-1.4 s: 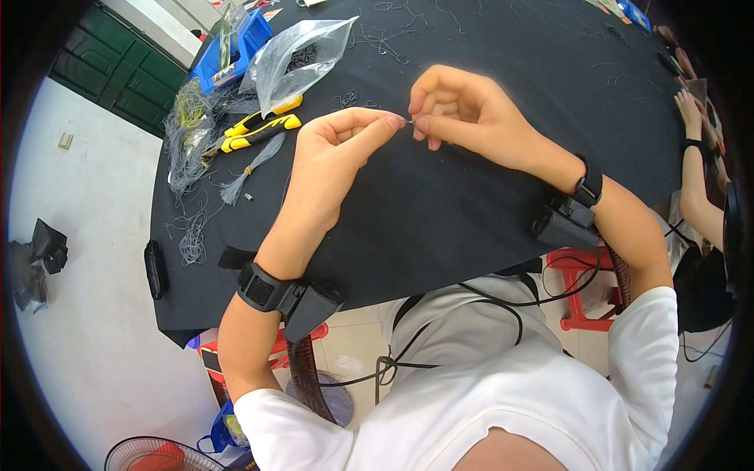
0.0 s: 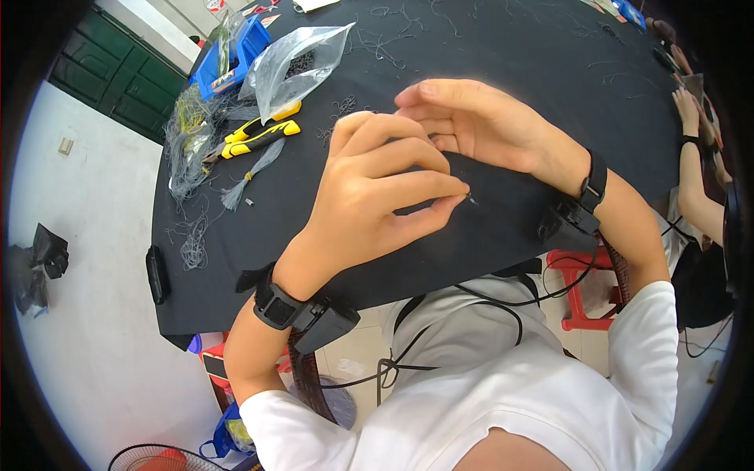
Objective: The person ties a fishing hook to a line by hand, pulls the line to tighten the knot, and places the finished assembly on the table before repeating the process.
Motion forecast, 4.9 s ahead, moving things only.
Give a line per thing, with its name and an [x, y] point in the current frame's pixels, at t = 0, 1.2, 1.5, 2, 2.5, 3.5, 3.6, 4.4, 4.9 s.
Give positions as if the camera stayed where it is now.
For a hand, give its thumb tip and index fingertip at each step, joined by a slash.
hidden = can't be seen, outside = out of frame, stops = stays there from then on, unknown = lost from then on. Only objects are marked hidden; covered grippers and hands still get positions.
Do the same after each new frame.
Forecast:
small metal fishing hook: [471, 198] [420, 137] [426, 143] [421, 142] [422, 143] [399, 133] [400, 133] [414, 136] [413, 135]
thin grey fishing line: [475, 203] [443, 139] [439, 150] [437, 150] [437, 151] [416, 178] [416, 183] stops
left hand: [435, 191]/[448, 187] [391, 143]/[400, 135] [400, 147]/[406, 138] [393, 144]/[402, 133] [394, 145]/[406, 133] [389, 128]/[392, 123] [388, 128]/[391, 123] [391, 134]/[392, 129] [388, 132]/[391, 129]
right hand: [429, 82]/[401, 104] [444, 111]/[463, 111] [452, 135]/[458, 134] [455, 135]/[459, 133] [456, 136]/[465, 136] [416, 131]/[414, 132] [413, 144]/[410, 145] unknown

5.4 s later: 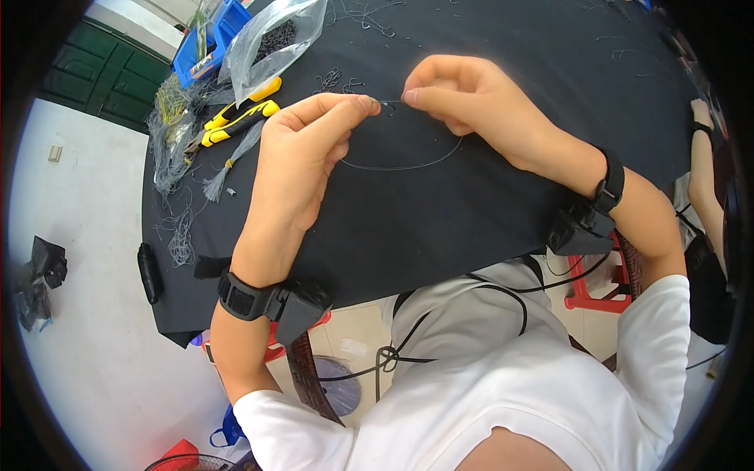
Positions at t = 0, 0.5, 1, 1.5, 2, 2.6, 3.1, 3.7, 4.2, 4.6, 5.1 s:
small metal fishing hook: [390, 108] [388, 102] [392, 103] [416, 119] [411, 115] [389, 91] [427, 122] [410, 108] [425, 115] [432, 121] [392, 90]
thin grey fishing line: [403, 168] [395, 165] [392, 139] [426, 147] [426, 161] [406, 166] [438, 111] [421, 167] [431, 127] [429, 114] [389, 151]
left hand: [364, 102]/[376, 103] [364, 96]/[374, 97] [372, 101]/[375, 99] [395, 117]/[397, 106] [384, 112]/[391, 99] [367, 92]/[368, 80] [401, 127]/[401, 113] [386, 104]/[386, 88] [406, 122]/[406, 109] [399, 128]/[404, 111] [374, 95]/[375, 83]
right hand: [408, 100]/[411, 106] [405, 131]/[412, 133] [421, 106]/[424, 103] [417, 94]/[415, 96] [420, 100]/[414, 108] [410, 139]/[426, 145] [431, 74]/[428, 61] [408, 127]/[417, 133] [430, 94]/[434, 92] [415, 92]/[419, 98] [407, 138]/[417, 140]

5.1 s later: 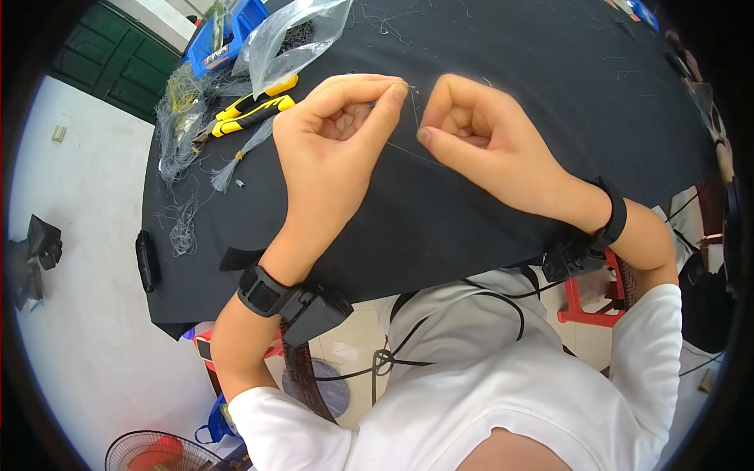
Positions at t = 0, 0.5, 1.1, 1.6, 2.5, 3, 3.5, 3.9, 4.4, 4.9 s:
small metal fishing hook: [417, 94] [457, 124] [459, 121] [470, 133] [445, 108] [440, 104] [460, 120] [473, 131] [453, 110] [444, 101]
thin grey fishing line: [410, 152] [463, 111] [452, 130] [461, 141] [435, 145] [425, 123] [460, 121] [462, 110] [442, 140] [432, 120]
left hand: [399, 97]/[401, 86] [425, 126]/[431, 112] [420, 123]/[425, 112] [437, 136]/[442, 128] [410, 112]/[419, 97] [404, 105]/[408, 91] [423, 128]/[431, 114] [428, 134]/[437, 121] [415, 118]/[424, 99] [408, 112]/[412, 91]
right hand: [427, 141]/[436, 143] [459, 75]/[465, 73] [446, 84]/[443, 90] [458, 100]/[455, 84] [434, 116]/[428, 127] [431, 156]/[441, 148] [463, 99]/[462, 82] [463, 88]/[465, 72] [445, 109]/[449, 112] [446, 151]/[450, 139]

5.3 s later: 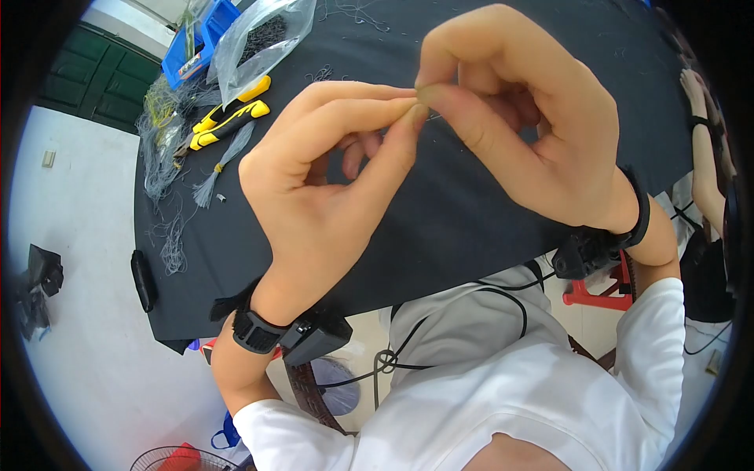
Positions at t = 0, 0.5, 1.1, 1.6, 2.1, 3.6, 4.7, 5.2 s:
small metal fishing hook: [429, 113] [443, 115] [414, 103] [411, 97] [414, 96] [430, 107] [430, 115] [427, 109]
thin grey fishing line: [432, 117] [436, 96] [406, 118] [402, 122] [395, 127] [440, 130] [430, 171] [425, 159]
left hand: [398, 127]/[398, 109] [402, 129]/[411, 108] [375, 112]/[377, 86] [379, 112]/[381, 88] [385, 106]/[382, 90] [396, 122]/[400, 98] stops
right hand: [437, 103]/[432, 82] [441, 69]/[446, 57] [414, 143]/[419, 134] [424, 148]/[424, 141] [416, 155]/[414, 149] [433, 74]/[440, 77] [403, 127]/[406, 135] [409, 129]/[412, 135]

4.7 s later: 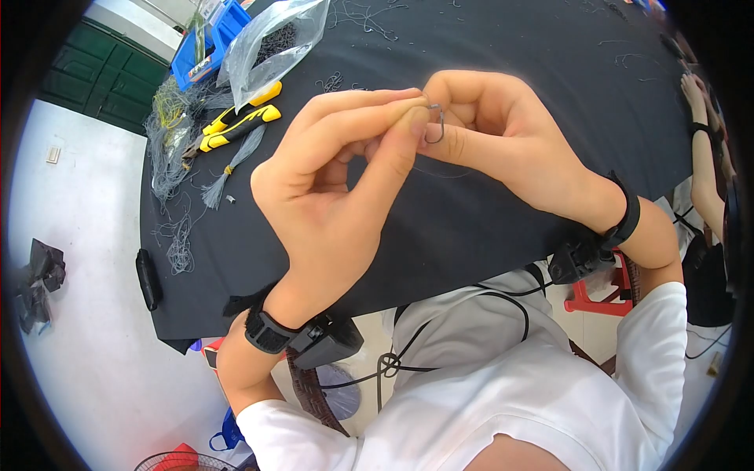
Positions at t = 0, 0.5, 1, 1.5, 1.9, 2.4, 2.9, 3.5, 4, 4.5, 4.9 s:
small metal fishing hook: [439, 122] [437, 117] [400, 102] [404, 115] [399, 125] [394, 137] [390, 148] [400, 162] [405, 156] [440, 39] [432, 62]
thin grey fishing line: [439, 174] [434, 163] [397, 144] [402, 117] [398, 122] [393, 129] [317, 107] [306, 127] [308, 121] [384, 3] [360, 128]
left hand: [406, 127]/[412, 106] [406, 127]/[410, 103] [377, 105]/[379, 86] [386, 119]/[381, 106] [384, 117]/[378, 105] [359, 102]/[347, 91] [230, 80]/[213, 79] [168, 104]/[161, 108] [173, 104]/[167, 109] [217, 59]/[228, 45] [329, 83]/[327, 50]
right hand: [415, 133]/[417, 141] [419, 135]/[421, 141] [420, 141]/[401, 115] [420, 139]/[413, 133] [415, 130]/[414, 138] [411, 133]/[417, 139] [413, 164]/[418, 166] [427, 177]/[443, 177] [427, 163]/[439, 167] [452, 41]/[444, 53] [432, 73]/[406, 73]

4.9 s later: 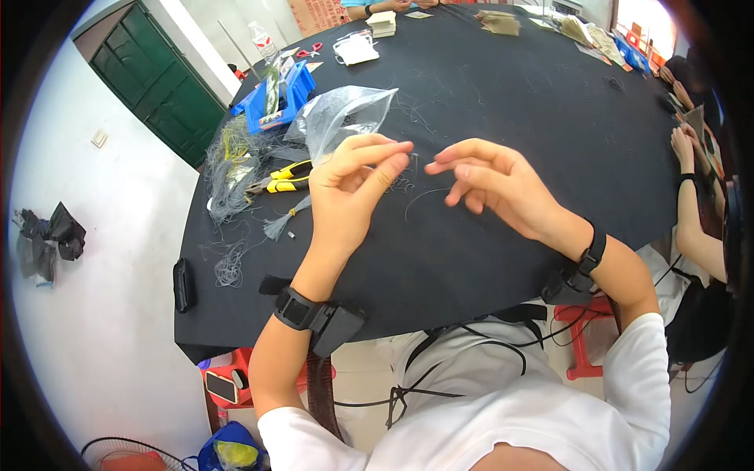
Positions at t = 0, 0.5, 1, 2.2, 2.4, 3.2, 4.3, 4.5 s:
small metal fishing hook: [462, 159] [453, 184] [453, 187] [455, 190] [459, 199] hidden hidden hidden
thin grey fishing line: [418, 195] [451, 196] [453, 209] [458, 209] [459, 201] hidden hidden hidden
left hand: [404, 166]/[406, 146] [439, 194]/[447, 173] [439, 191]/[440, 182] [441, 201]/[441, 190] [446, 209]/[446, 199] [454, 211]/[460, 209] [421, 221]/[443, 205] [423, 212]/[441, 202]
right hand: [461, 168]/[446, 165] [464, 184]/[452, 180] [465, 193]/[458, 184] [465, 196]/[463, 189] [465, 202]/[464, 199] [596, 124]/[595, 124] [480, 10]/[483, 6] [524, 27]/[521, 25]

